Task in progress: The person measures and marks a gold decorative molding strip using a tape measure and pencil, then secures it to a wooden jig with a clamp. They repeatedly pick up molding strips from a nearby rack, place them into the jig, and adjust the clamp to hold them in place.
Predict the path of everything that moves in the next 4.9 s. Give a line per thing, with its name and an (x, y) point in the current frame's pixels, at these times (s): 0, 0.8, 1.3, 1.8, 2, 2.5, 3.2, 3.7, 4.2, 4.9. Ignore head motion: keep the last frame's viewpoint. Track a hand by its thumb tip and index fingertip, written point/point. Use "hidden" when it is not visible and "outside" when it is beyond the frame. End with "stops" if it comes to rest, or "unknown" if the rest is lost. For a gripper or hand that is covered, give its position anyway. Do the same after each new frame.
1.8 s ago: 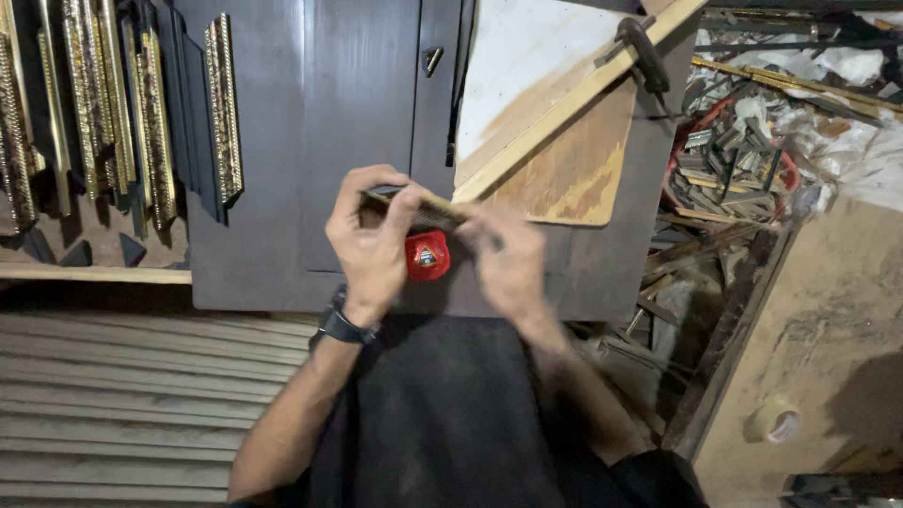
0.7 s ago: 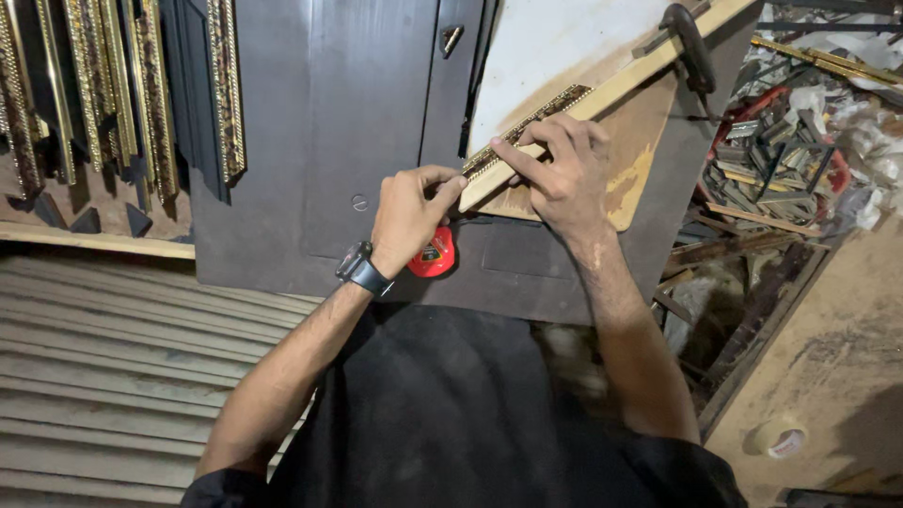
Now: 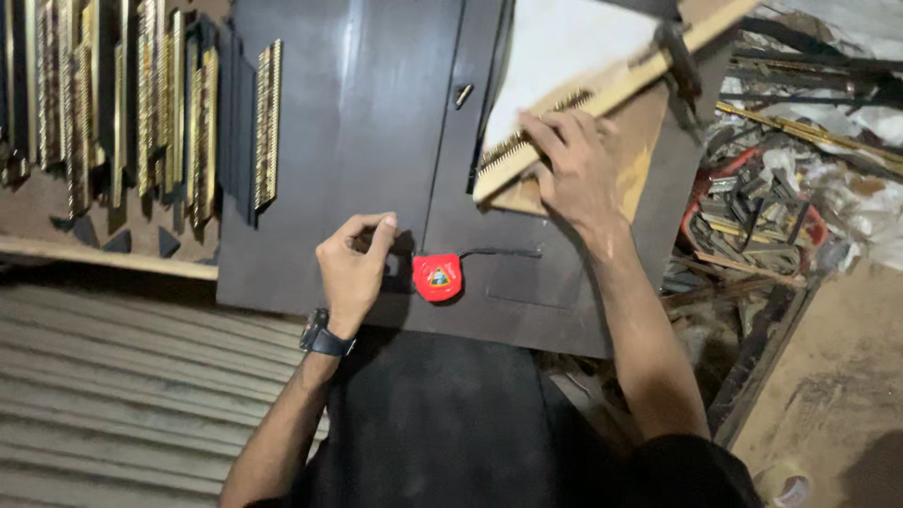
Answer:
gold patterned molding strip: (533, 131) (356, 203) (409, 250) (219, 312) (211, 324) (193, 351) (171, 384) (369, 275) (161, 230) (245, 313)
red tape measure: (437, 277) (437, 273) (446, 288) (506, 282) (516, 285) (528, 288) (528, 288) (469, 305) (507, 330) (483, 381)
left hand: (390, 215)/(391, 214) (368, 208)/(357, 173) (440, 267)/(420, 260) (225, 288)/(235, 291) (286, 335)/(295, 358) (349, 325)/(336, 344) (159, 371)/(146, 378) (401, 276)/(399, 267) (127, 197)/(182, 209) (118, 306)/(150, 280)
right hand: (532, 160)/(518, 117) (440, 295)/(422, 254) (451, 285)/(451, 234) (478, 279)/(509, 237) (500, 301)/(531, 267) (540, 326)/(536, 328) (552, 321)/(590, 306) (464, 318)/(477, 252) (479, 321)/(482, 299) (441, 359)/(443, 338)

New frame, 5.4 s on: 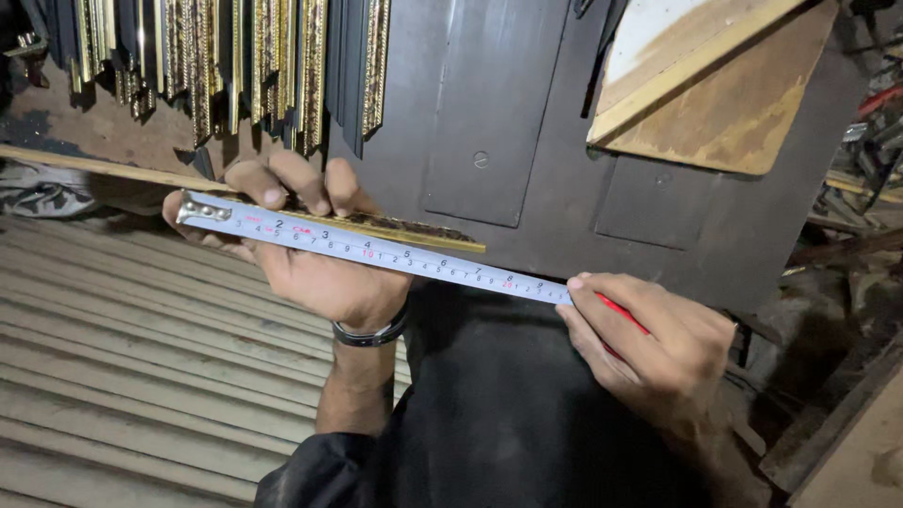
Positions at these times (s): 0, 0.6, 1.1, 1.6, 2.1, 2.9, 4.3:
gold patterned molding strip: (346, 222) (343, 230) (420, 184) (581, 163) (663, 48) (673, 43) (677, 58)
red tape measure: (618, 315) (621, 307) (598, 262) (597, 197) stops
left hand: (236, 192)/(262, 206) (239, 201)/(270, 219) (441, 174)/(409, 152) (589, 155)/(587, 132) (590, 103)/(585, 90) (599, 100)/(591, 104) (597, 115)/(592, 121)
right hand: (566, 297)/(579, 284) (570, 293)/(581, 280) (563, 263)/(602, 202) (611, 187)/(604, 161) (637, 123)/(645, 55) (641, 107)/(644, 54) (652, 108)/(649, 64)

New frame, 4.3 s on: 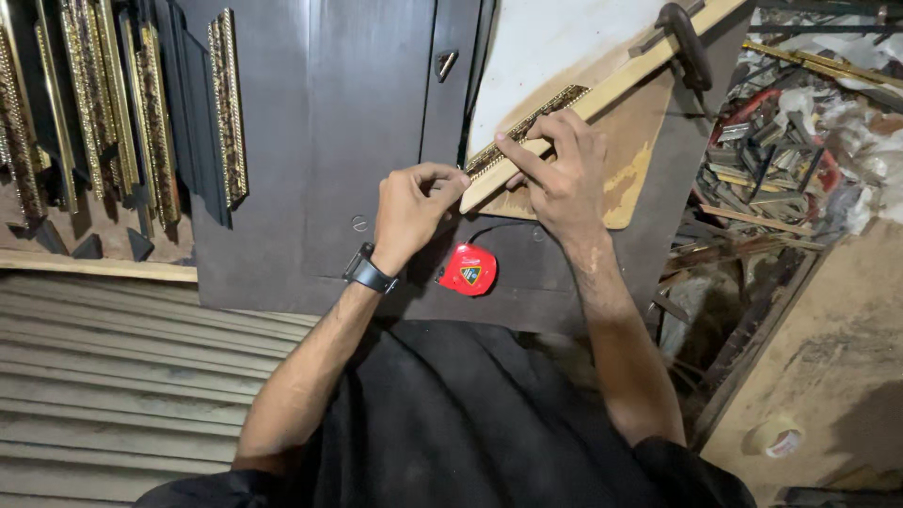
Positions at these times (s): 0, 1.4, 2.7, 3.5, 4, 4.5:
gold patterned molding strip: (525, 128) (471, 151) (146, 241) (217, 292) (214, 268) (219, 266)
red tape measure: (468, 270) (468, 270) (480, 290) (458, 349) (476, 319) (485, 319)
left hand: (462, 179)/(461, 181) (390, 212)/(386, 185) (82, 198)/(173, 230) (60, 274)/(56, 238) (62, 269)/outside (71, 260)/outside
right hand: (510, 170)/(499, 136) (488, 165)/(495, 156) (449, 293)/(450, 261) (420, 332)/(423, 308) (437, 323)/(443, 304) (441, 315)/(446, 302)

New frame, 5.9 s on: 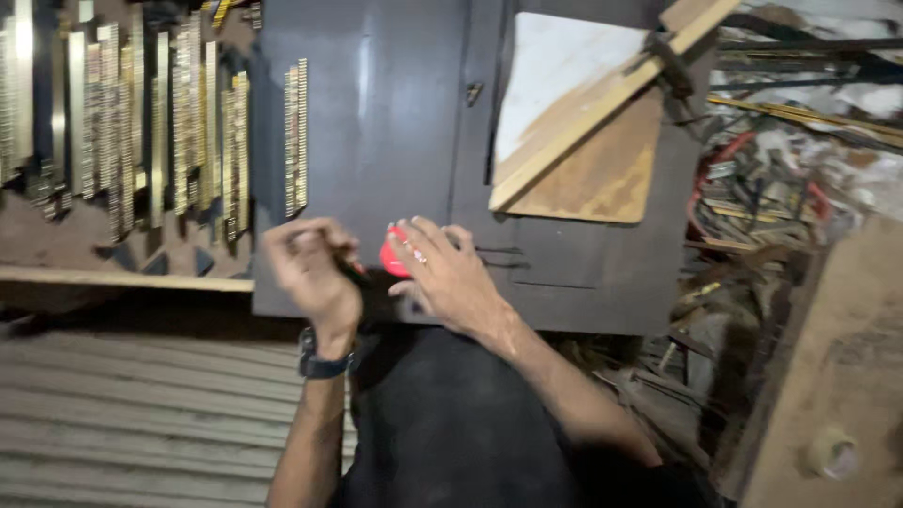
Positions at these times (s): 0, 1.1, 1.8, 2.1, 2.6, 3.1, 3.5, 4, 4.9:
gold patterned molding strip: (336, 254) (566, 109) (556, 44) (550, 78) (539, 120) (527, 120) (534, 124) (520, 128) (526, 127)
red tape measure: (401, 253) (385, 235) stops
dark metal C-clamp: (670, 65) (720, 29) outside (664, 14) stops
wooden miter jig with diagonal fence: (578, 124) (616, 88) (606, 26) (562, 88) stops
bunch of gold and black molding strips: (127, 124) (127, 124) (127, 124) (127, 124) (127, 124) (127, 124) (168, 107) (167, 101) (184, 95)
left hand: (307, 231)/(311, 223) (474, 172)/(471, 156) (379, 231)/(387, 221) (341, 238)/(350, 226) (292, 271)/(300, 256) outside outside (9, 51)/outside (68, 42)/(61, 76)
right hand: (390, 289)/(390, 231) (567, 132)/(544, 115) (560, 77)/(543, 57) (562, 95)/(536, 78) (554, 136)/(528, 125) (547, 159)/(515, 128) (551, 168)/(523, 129) (538, 171)/(506, 136) (545, 162)/(509, 131)

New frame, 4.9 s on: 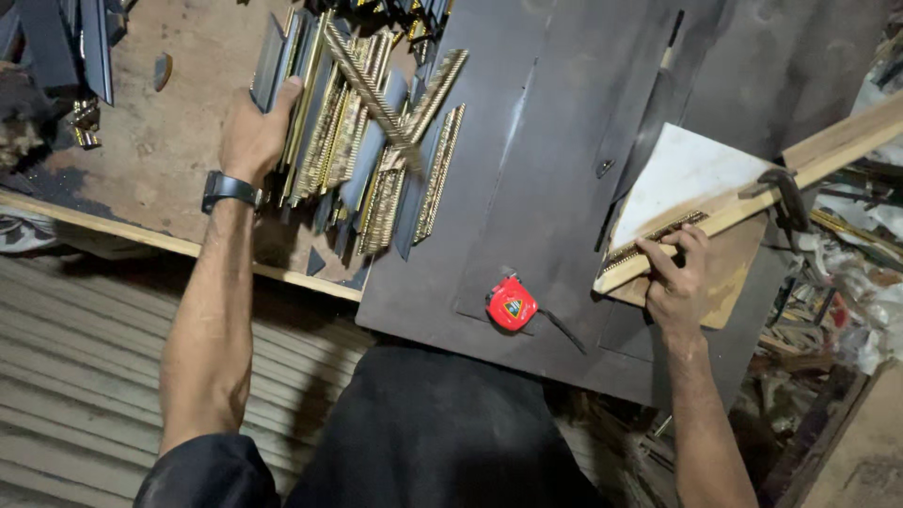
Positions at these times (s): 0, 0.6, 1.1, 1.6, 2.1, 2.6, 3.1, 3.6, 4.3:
gold patterned molding strip: (655, 241) (667, 227) (651, 223) (677, 192) (661, 251) (669, 242) (657, 243) (653, 249) (650, 254)
dark metal C-clamp: (786, 198) (786, 198) (786, 198) (786, 198) (798, 214) (782, 214) (754, 219) stops
wooden miter jig with diagonal fence: (687, 226) (687, 226) (687, 226) (687, 226) (696, 240) (699, 230) (680, 249) stops
bunch of gold and black molding strips: (353, 138) (412, 150) stops
left hand: (294, 86)/(258, 102) (265, 110)/(217, 96) (377, 288)/(362, 278) (400, 324)/(391, 318) (619, 320)/(618, 283) (630, 297)/(633, 254) (625, 291)/(634, 254) (628, 292)/(629, 258) (619, 294)/(617, 259)
right hand: (661, 272)/(642, 242) (659, 254)/(651, 232) (656, 249)/(642, 222) (682, 211)/(666, 185) (653, 281)/(648, 255) (651, 277)/(646, 250) (646, 271)/(648, 251) (634, 276)/(633, 254) (634, 281)/(626, 258)

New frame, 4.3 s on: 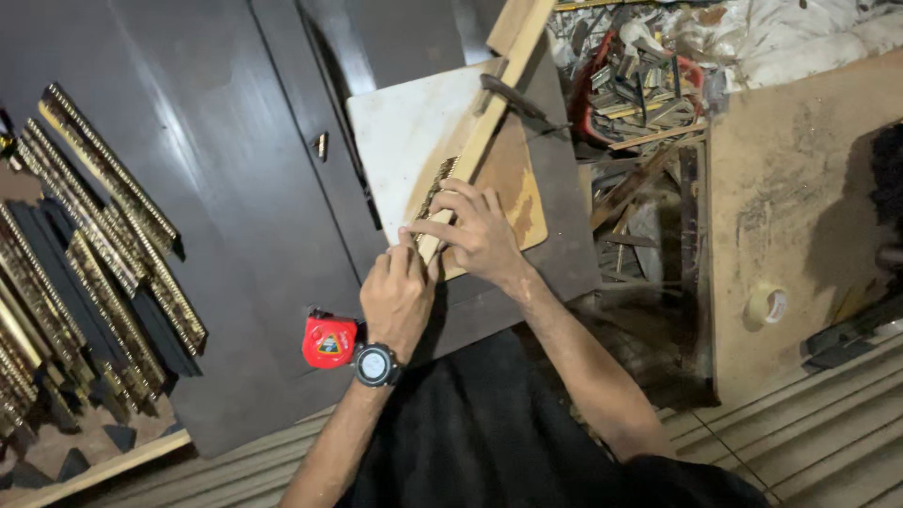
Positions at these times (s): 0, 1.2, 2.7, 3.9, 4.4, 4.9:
gold patterned molding strip: (430, 200) (443, 206) (442, 214) (445, 206) (448, 216) (451, 208)
dark metal C-clamp: (511, 97) (532, 121) (511, 127) (510, 114) (527, 121) (612, 114)
left hand: (431, 256)/(402, 229) (444, 262)/(417, 235) stops
right hand: (437, 233)/(410, 222) (586, 129)/(568, 142) (567, 135)/(547, 141) (583, 136)/(569, 134) (569, 155)/(569, 149) (624, 108)/(598, 116)

